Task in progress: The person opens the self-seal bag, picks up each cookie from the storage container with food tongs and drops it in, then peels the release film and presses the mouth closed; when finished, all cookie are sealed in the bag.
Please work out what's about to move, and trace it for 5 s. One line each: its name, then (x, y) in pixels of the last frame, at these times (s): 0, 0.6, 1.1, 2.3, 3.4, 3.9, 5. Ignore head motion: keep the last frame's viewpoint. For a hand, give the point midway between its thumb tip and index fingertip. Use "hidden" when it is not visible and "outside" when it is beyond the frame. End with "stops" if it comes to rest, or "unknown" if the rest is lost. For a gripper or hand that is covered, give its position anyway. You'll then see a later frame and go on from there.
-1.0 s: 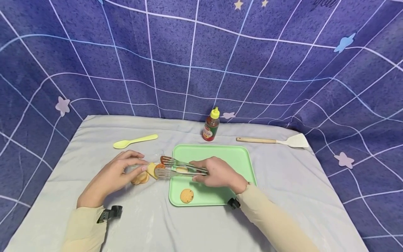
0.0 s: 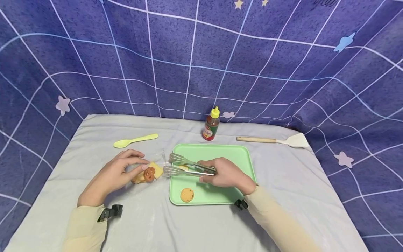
metal food tongs: (192, 168) (209, 166) (215, 162) (209, 163) (178, 167) (172, 169) (212, 189)
plain pale round cookie: (183, 169) (184, 167) (186, 161) (187, 160) (154, 167) (149, 169) (148, 170)
right hand: (194, 172) (211, 170) (216, 165) (209, 166) (181, 172) (175, 174) (213, 190)

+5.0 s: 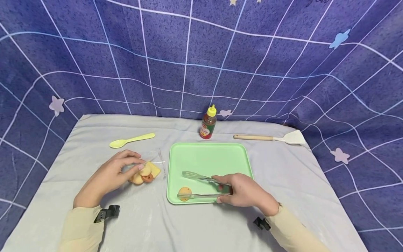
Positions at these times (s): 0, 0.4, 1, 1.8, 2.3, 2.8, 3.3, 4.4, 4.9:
metal food tongs: (209, 188) (217, 181) (215, 183) (214, 177) (196, 164) (176, 165) (175, 165) (265, 172) (267, 175)
chocolate chip cookie: (184, 194) (186, 188) (188, 185) (190, 177) (170, 163) (152, 162) stops
right hand: (210, 189) (218, 183) (217, 184) (216, 179) (197, 168) (177, 170) (177, 171) (260, 170) (265, 173)

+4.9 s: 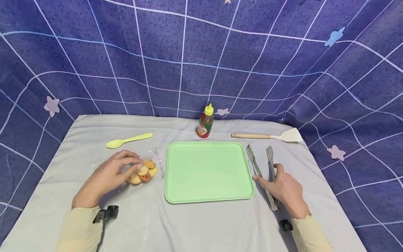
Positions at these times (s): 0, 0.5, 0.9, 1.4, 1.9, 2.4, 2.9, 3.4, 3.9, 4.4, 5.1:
clear self-seal cookie bag: (140, 169) (140, 169) (139, 169) (139, 169) (144, 169) (143, 169) (144, 169) (146, 170) stops
plain pale round cookie: (142, 170) (142, 170) (142, 170) (142, 170) (142, 170) (142, 170) (142, 170) (142, 170) (150, 177) (150, 177) (147, 178)
chocolate chip cookie: (149, 165) (149, 165) (149, 165) (149, 165) (149, 165) (149, 165) (149, 165) (149, 165) (160, 173) (161, 174) (157, 175)
left hand: (137, 165) (137, 164) (138, 164) (138, 164) (141, 164) (137, 160) (149, 147) (153, 150) (156, 152) (152, 150) (150, 149)

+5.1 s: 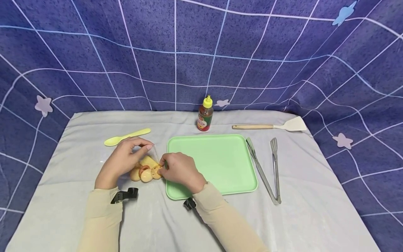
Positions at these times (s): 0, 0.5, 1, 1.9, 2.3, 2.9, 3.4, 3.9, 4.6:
thin release film strip: hidden hidden hidden hidden hidden hidden (160, 160) (165, 162) (171, 182)
left hand: (147, 146) (146, 146) (145, 145) (145, 147) (147, 148) (147, 150) (142, 145) (141, 143) (140, 143)
right hand: (156, 169) (155, 169) (156, 168) (151, 144) (150, 146) (151, 148) (162, 151) (172, 162) (184, 187)

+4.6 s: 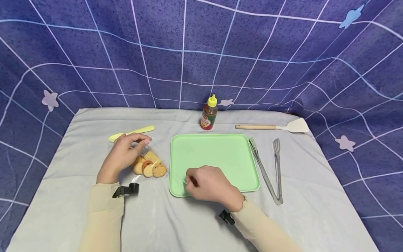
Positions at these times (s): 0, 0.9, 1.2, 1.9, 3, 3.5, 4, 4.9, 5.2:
clear self-seal cookie bag: (148, 162) (148, 162) (148, 161) (147, 162) (148, 159) (164, 152) (177, 151) (177, 170) (177, 179)
plain pale round cookie: (149, 170) (149, 170) (149, 170) (149, 170) (151, 165) (168, 160) (188, 155) (177, 178) (174, 188)
chocolate chip cookie: (159, 170) (159, 170) (159, 170) (159, 170) (159, 159) hidden hidden hidden hidden
thin release film strip: (178, 178) (190, 205) (209, 216) (214, 225) stops
left hand: (145, 140) (146, 140) (147, 141) (148, 141) (143, 138) (140, 129) (144, 129) (166, 151) (171, 155)
right hand: (188, 184) (205, 223) (223, 234) (161, 181) (162, 168) (188, 145) (204, 132) (173, 146) (172, 156)

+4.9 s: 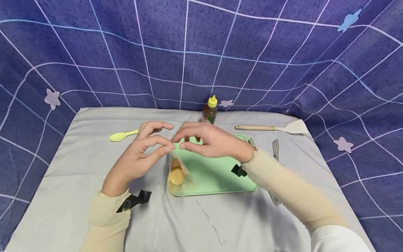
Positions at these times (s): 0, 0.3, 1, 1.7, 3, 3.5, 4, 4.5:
clear self-seal cookie bag: (178, 169) (177, 177) (200, 144) (199, 157) (201, 158) (199, 143) (195, 144) (200, 152)
plain pale round cookie: (177, 176) (174, 187) hidden hidden hidden hidden hidden hidden
left hand: (166, 150) (172, 154) (164, 134) (169, 137) (177, 145) (167, 135) (166, 132) (170, 137)
right hand: (173, 145) (173, 155) (202, 122) (206, 137) (207, 142) (221, 132) (221, 132) (227, 134)

